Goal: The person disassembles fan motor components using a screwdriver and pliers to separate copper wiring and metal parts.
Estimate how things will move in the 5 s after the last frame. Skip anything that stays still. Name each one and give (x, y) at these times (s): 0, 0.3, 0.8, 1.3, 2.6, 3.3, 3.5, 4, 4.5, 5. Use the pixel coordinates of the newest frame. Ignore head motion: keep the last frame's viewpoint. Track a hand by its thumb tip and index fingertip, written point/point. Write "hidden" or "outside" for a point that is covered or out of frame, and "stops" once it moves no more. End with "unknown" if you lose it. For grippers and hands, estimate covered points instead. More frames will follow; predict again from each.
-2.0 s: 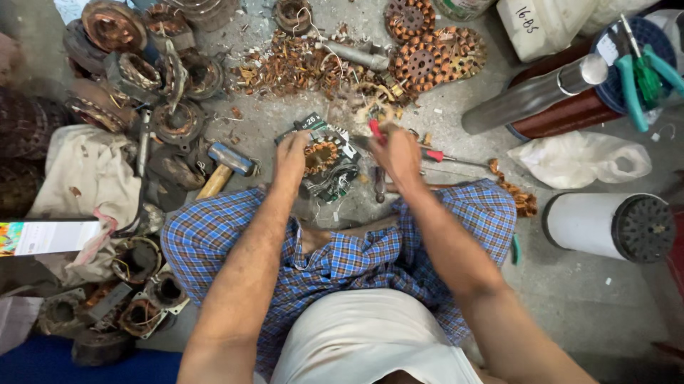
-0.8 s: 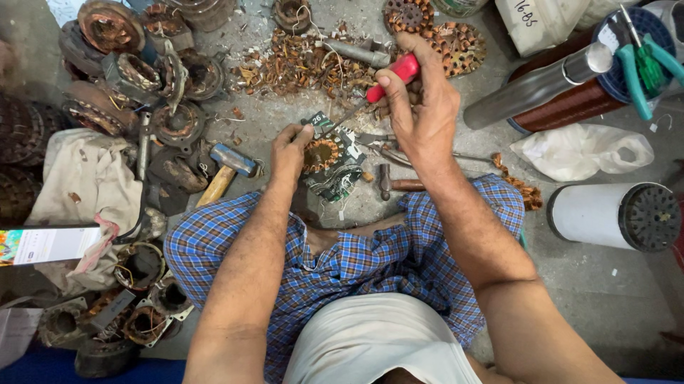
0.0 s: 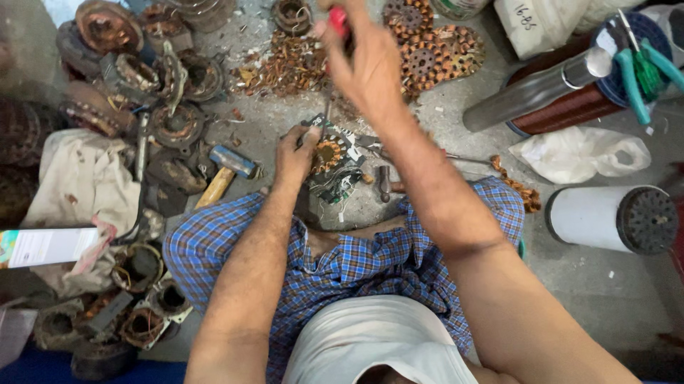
red-handled screwdriver: (332, 66) (350, 82) (374, 103) (400, 125) (352, 86) (392, 124) (391, 117) (346, 70) (317, 186) (395, 116)
small stator with copper windings: (325, 155) (329, 150) (331, 149) (329, 145) (334, 154) (337, 147) (336, 147) (336, 149) (336, 130) (333, 145)
left hand: (317, 128)/(312, 130) (322, 128)/(314, 127) (327, 125)/(318, 126) (313, 122)/(311, 123) (324, 125)/(316, 125) (322, 123)/(319, 123) (324, 122)/(320, 123) (325, 123)/(321, 123) (323, 119)/(312, 113) (316, 118)/(320, 117)
right hand: (325, 13)/(337, 7) (364, 12)/(353, 43) (360, 64)/(348, 87) (486, 90)/(456, 117) (371, 1)/(364, 28) (464, 92)/(437, 118) (452, 71)/(429, 98) outside/(352, 15) (301, 194)/(319, 198) (468, 83)/(437, 104)

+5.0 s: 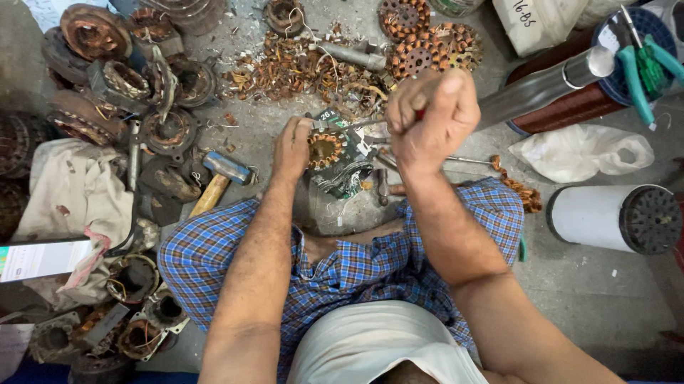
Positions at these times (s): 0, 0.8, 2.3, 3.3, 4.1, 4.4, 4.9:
red-handled screwdriver: (382, 121) (348, 72) (351, 84) (324, 76) (355, 133) (369, 160) (391, 108)
right hand: (454, 86)/(424, 107) outside/(354, 13) (393, 19)/(365, 35) outside/(315, 5) (297, 133)/(303, 136) (398, 176)/(389, 177) (445, 72)/(417, 93)

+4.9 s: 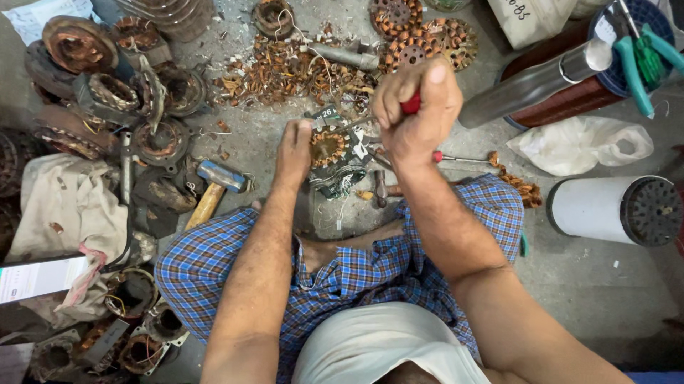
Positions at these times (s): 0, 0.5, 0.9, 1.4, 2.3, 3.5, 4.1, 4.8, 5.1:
red-handled screwdriver: (385, 115) (369, 108) (361, 101) (357, 91) hidden (349, 86) (333, 202) (384, 121) (363, 101)
left hand: (304, 128)/(307, 126) (309, 128)/(309, 126) (310, 128)/(310, 127) (310, 126)/(309, 125) (316, 134)/(311, 129) (310, 128)/(301, 124) (311, 125)/(306, 120) (321, 130)/(322, 128) (320, 130)/(324, 130)
right hand: (438, 78)/(411, 99) (421, 52)/(395, 77) (408, 36)/(384, 68) (401, 27)/(380, 60) (311, 143)/(308, 155) (362, 10)/(353, 39) (315, 203)/(322, 202) (438, 72)/(417, 97) (388, 13)/(374, 45)

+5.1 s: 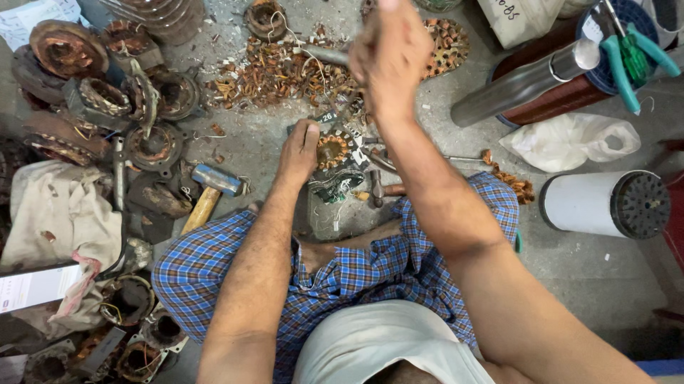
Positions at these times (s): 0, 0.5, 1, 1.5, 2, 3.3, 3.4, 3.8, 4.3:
red-handled screwdriver: (357, 94) (328, 96) (346, 97) (350, 93) (336, 200) (323, 84) (327, 91) (383, 155) (386, 121)
right hand: (381, 5)/(368, 38) outside/(325, 26) (352, 16)/(349, 46) (372, 12)/(362, 51) (311, 201)/(310, 201) (308, 6)/(311, 37) (304, 52)/(309, 76) (426, 163)/(410, 172) (443, 75)/(420, 103)

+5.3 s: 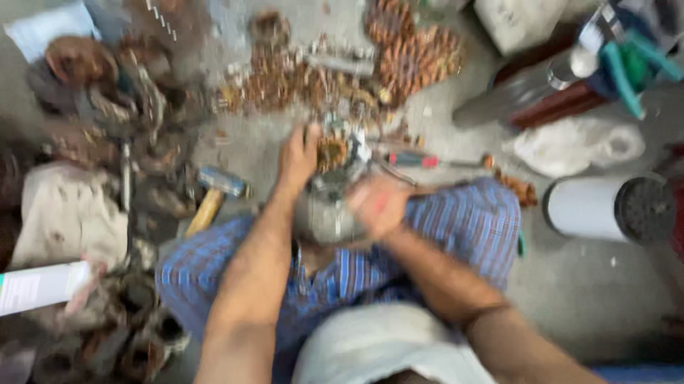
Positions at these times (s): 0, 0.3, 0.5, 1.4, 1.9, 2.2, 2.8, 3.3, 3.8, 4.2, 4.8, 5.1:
red-handled screwdriver: (366, 190) (397, 127) (378, 118) (334, 80) (378, 147) (383, 127) (359, 89) (346, 86) (327, 92) (319, 187) (376, 111) (365, 92)
right hand: (351, 183)/(353, 190) (461, 97)/(439, 118) (429, 71)/(410, 98) outside/(333, 37) (421, 168)/(405, 177) (434, 95)/(418, 119) (391, 12)/(381, 48) (362, 14)/(351, 46) outside/(314, 28) (297, 229)/(309, 226) (431, 65)/(412, 89) (403, 10)/(391, 39)

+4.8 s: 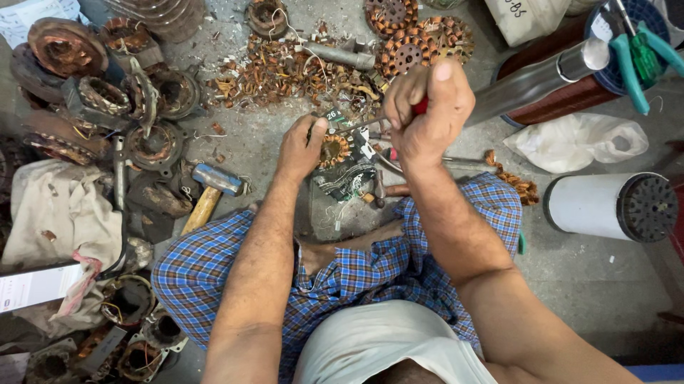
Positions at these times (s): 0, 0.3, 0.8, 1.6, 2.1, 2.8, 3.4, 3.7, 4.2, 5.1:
red-handled screwdriver: (385, 117) (373, 96) (345, 92) (354, 92) (364, 86) (378, 97) (392, 107) (383, 100) (349, 170) (381, 98)
left hand: (323, 120)/(313, 115) (324, 122)/(320, 123) (326, 122)/(320, 124) (329, 128)/(317, 126) (329, 130)/(320, 128) (321, 122)/(313, 118) (324, 128)/(322, 126) (325, 129)/(316, 125) (327, 131)/(320, 131) (329, 126)/(324, 124)
right hand: (444, 72)/(423, 96) (416, 13)/(402, 43) outside/(368, 32) (368, 18)/(369, 58) (381, 1)/(378, 45) (368, 100)/(362, 120) (454, 44)/(424, 82) outside/(407, 35) (324, 140)/(317, 146) (440, 11)/(419, 50)

